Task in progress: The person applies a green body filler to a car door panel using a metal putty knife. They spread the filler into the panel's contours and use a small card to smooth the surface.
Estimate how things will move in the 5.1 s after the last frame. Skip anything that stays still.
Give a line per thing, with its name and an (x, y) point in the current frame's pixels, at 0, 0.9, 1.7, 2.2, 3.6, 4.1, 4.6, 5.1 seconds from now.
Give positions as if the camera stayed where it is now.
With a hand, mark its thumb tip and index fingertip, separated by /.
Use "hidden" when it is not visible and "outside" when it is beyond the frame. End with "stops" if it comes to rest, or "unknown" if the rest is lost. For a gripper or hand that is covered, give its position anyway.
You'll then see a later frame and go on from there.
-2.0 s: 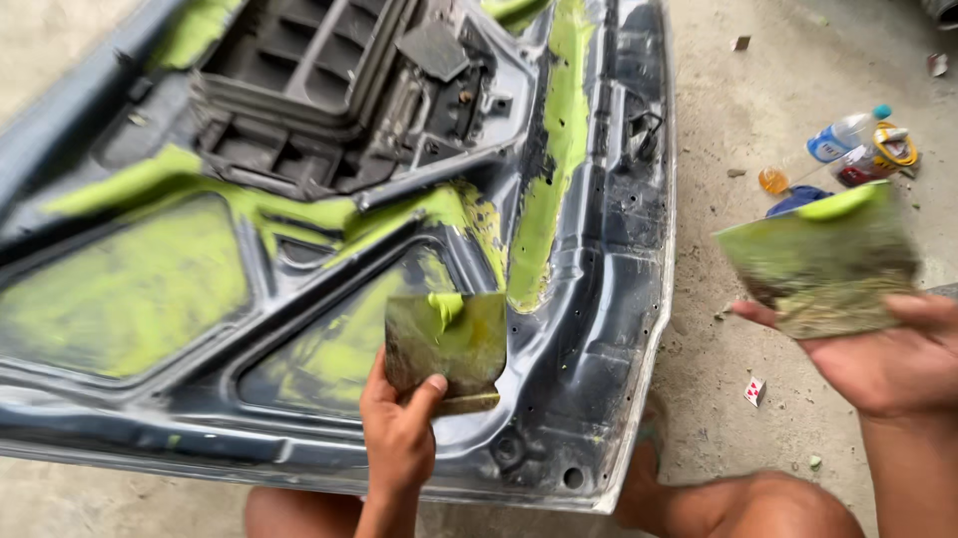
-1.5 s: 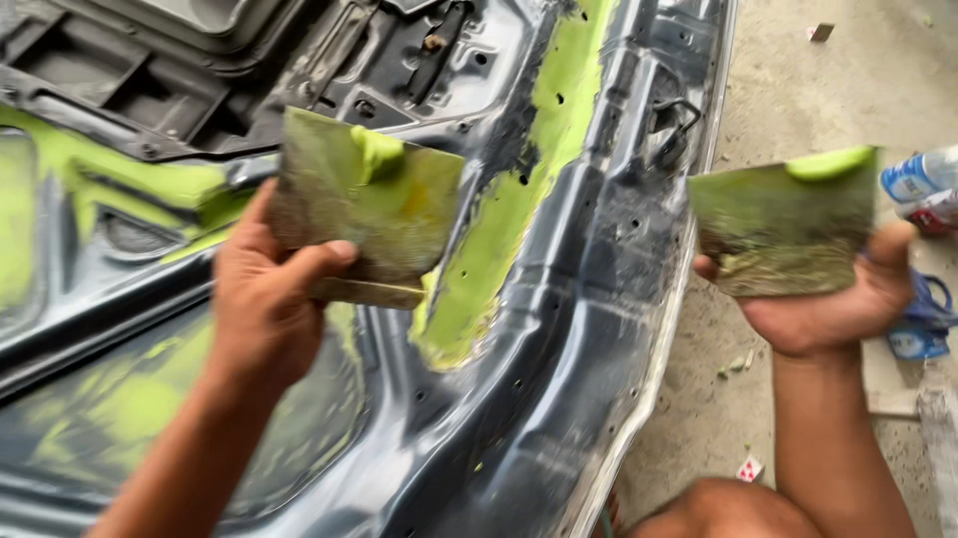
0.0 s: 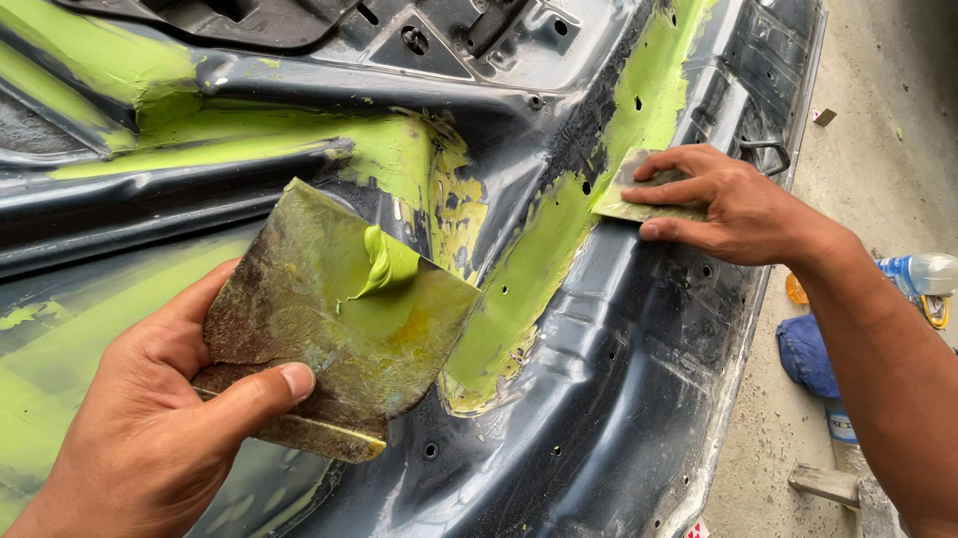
large metal putty scraper with green filler blob: (338, 317) (349, 318) (345, 313) (350, 318) (352, 322) (353, 322) (363, 324) (399, 371)
small metal putty spreader with crusted grip: (647, 188) (640, 195) (627, 217) (629, 220) (620, 242) (633, 202) (638, 228) (577, 333)
left hand: (309, 374)/(310, 261) (321, 366)/(331, 260) (313, 364)/(331, 270) (316, 371)/(339, 276) (317, 374)/(346, 288) (320, 374)/(352, 298) (330, 376)/(354, 289) (379, 417)/(413, 298)
right hand: (649, 234)/(621, 199) (629, 216)/(620, 201) (626, 265)/(604, 230) (624, 245)/(613, 228) (617, 289)/(595, 250) (635, 240)/(610, 213) (615, 241)/(617, 231) (549, 450)/(533, 358)

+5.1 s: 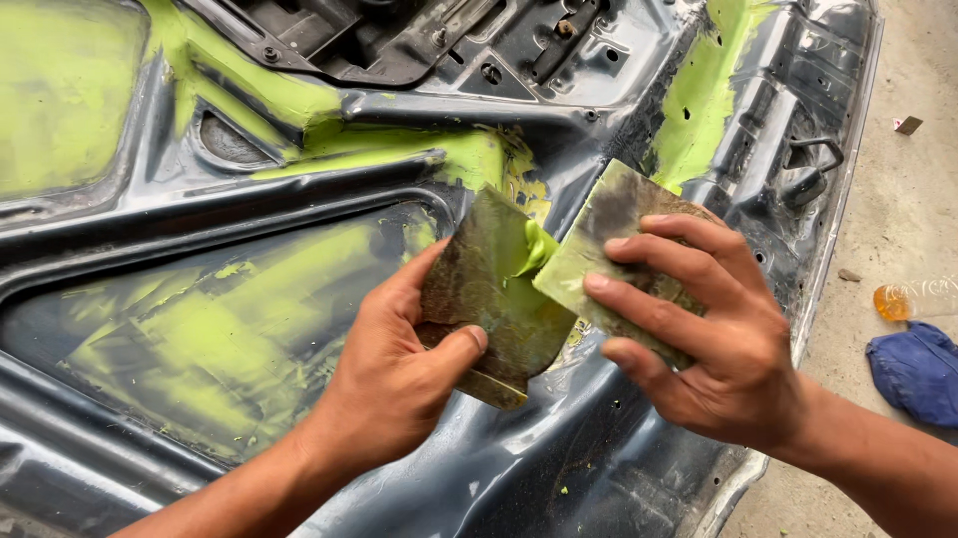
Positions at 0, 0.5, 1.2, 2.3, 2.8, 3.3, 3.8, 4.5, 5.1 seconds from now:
large metal putty scraper with green filler blob: (495, 296) (434, 239) (439, 242) (442, 251) (443, 251) (442, 249) (442, 251) (445, 255) (449, 256)
small metal putty spreader with crusted grip: (629, 260) (680, 234) (664, 228) (649, 249) (655, 252) (652, 251) (633, 273) (646, 270) (625, 302)
left hand: (482, 327)/(505, 244) (418, 281)/(428, 204) (424, 283)/(436, 212) (425, 288)/(443, 210) (427, 290)/(448, 213) (426, 290)/(445, 210) (424, 292)/(450, 218) (427, 295)/(452, 220) (427, 294)/(458, 229)
right hand: (609, 346)/(595, 284) (687, 277)/(661, 249) (666, 269)/(643, 242) (649, 291)/(626, 264) (660, 295)/(636, 265) (656, 291)/(633, 267) (637, 323)/(614, 289) (650, 316)/(626, 285) (634, 358)/(609, 320)

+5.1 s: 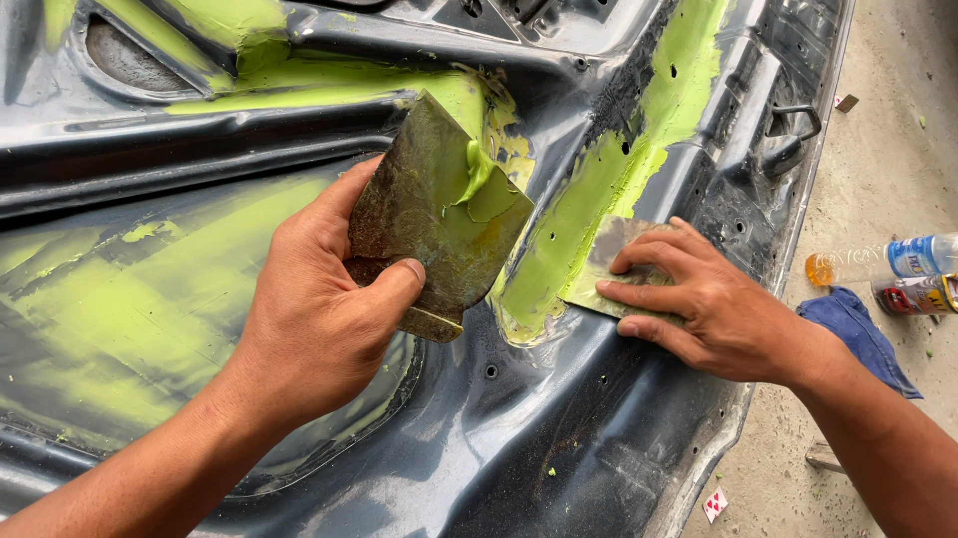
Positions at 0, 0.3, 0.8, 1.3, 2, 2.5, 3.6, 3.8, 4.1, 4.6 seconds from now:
large metal putty scraper with green filler blob: (436, 217) (439, 222) (521, 298) (420, 204) (431, 209) (426, 205) (429, 213) (434, 215) (435, 217) (460, 238)
small metal putty spreader with crusted grip: (617, 271) (626, 272) (674, 245) (617, 280) (618, 265) (609, 279) (596, 300) (589, 302) (590, 305) (660, 269)
left hand: (408, 262)/(446, 183) (412, 268)/(446, 179) (504, 335)/(548, 230) (398, 263)/(422, 151) (405, 265)/(437, 161) (397, 262)/(437, 161) (401, 274)/(445, 182) (401, 274)/(445, 181) (403, 278)/(449, 184) (434, 280)/(471, 195)
right hand: (624, 330)/(598, 290) (632, 331)/(604, 297) (640, 354)/(638, 284) (614, 345)/(591, 300) (618, 322)/(595, 280) (617, 345)/(593, 301) (597, 363)/(576, 324) (596, 369)/(572, 319) (591, 371)/(571, 325) (676, 328)/(642, 287)

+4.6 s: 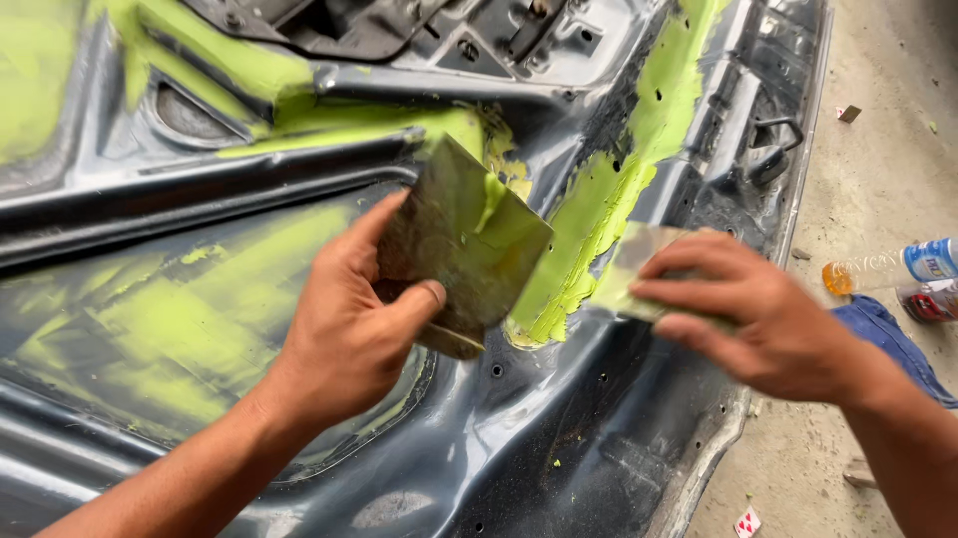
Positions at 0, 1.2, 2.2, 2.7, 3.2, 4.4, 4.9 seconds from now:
large metal putty scraper with green filler blob: (461, 247) (901, 245) (930, 350) outside (736, 217) (754, 297) hidden
small metal putty spreader with crusted grip: (647, 273) (808, 253) outside (948, 211) (803, 260) hidden hidden
left hand: (440, 282)/(469, 210) (793, 297)/(787, 153) (846, 369)/(854, 282) (913, 195)/outside (663, 230)/(663, 179) (721, 311)/(696, 266) outside
right hand: (664, 326)/(631, 290) (850, 250)/(817, 230) outside outside (842, 272)/(845, 241) (729, 270)/(727, 258) unknown

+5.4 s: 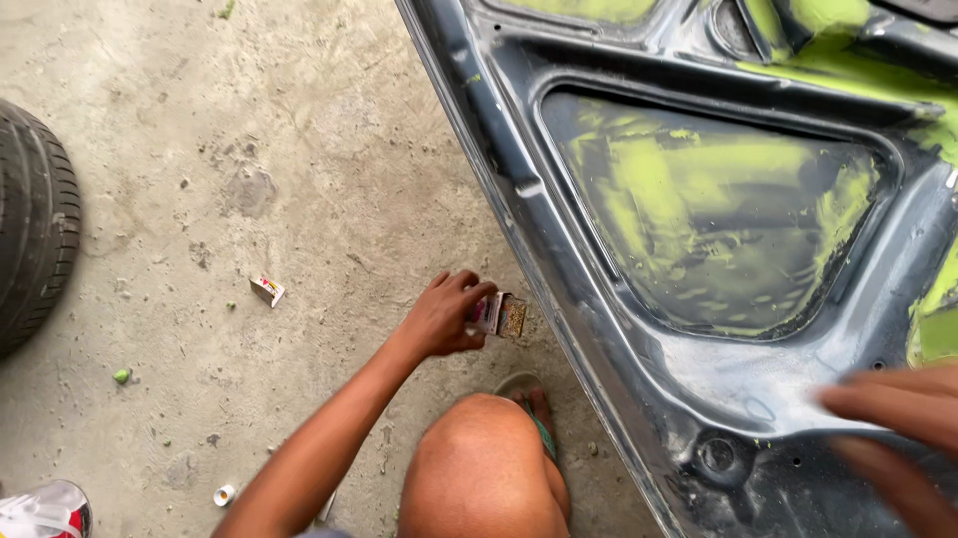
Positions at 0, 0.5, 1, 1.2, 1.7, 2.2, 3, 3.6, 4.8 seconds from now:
playing card box: (484, 312) (452, 328) (533, 317) (552, 312) (578, 278) (443, 295) hidden hidden hidden
playing card (two of clubs, patterned back): hidden (525, 292) (572, 295) (581, 288) (622, 260) (882, 221) outside outside outside
left hand: (479, 341)/(496, 290) (483, 360)/(472, 268) (530, 362)/(551, 247) (548, 357)/(561, 244) (577, 307)/(582, 210) (454, 306)/(428, 273) outside outside outside
right hand: (845, 444)/(827, 390) (517, 309)/(537, 269) (564, 297)/(553, 297) (572, 297)/(573, 287) (645, 254)/(624, 259) outside outside outside outside

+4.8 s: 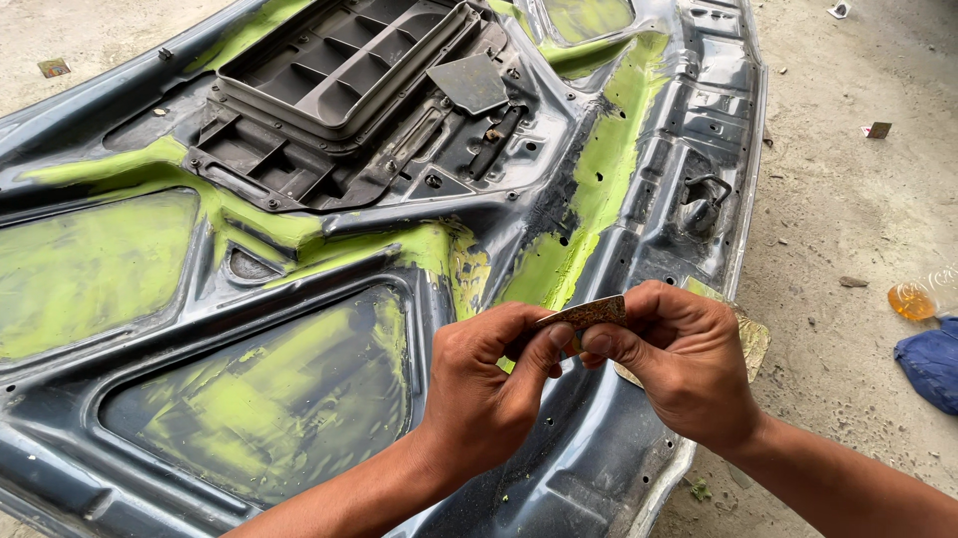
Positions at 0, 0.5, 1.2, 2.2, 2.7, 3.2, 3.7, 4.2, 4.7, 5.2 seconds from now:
playing card (two of clubs, patterned back): (582, 321) (591, 310) (576, 310) (636, 188) (598, 224) (589, 228) (588, 230) (583, 226) (586, 230) (595, 234)
left hand: (563, 328)/(569, 345) (577, 343)/(561, 359) (538, 326)/(546, 318) (466, 246)/(461, 190) (319, 299)/(311, 265) (331, 294)/(317, 260) stops
right hand: (591, 341)/(595, 332) (602, 328)/(620, 324) (597, 329)/(606, 302) (639, 193)/(645, 187) (601, 235)/(598, 219) (583, 237)/(590, 225) (585, 246)/(585, 230) (582, 239)/(574, 225) (582, 245)/(576, 231) (584, 252)/(579, 234)

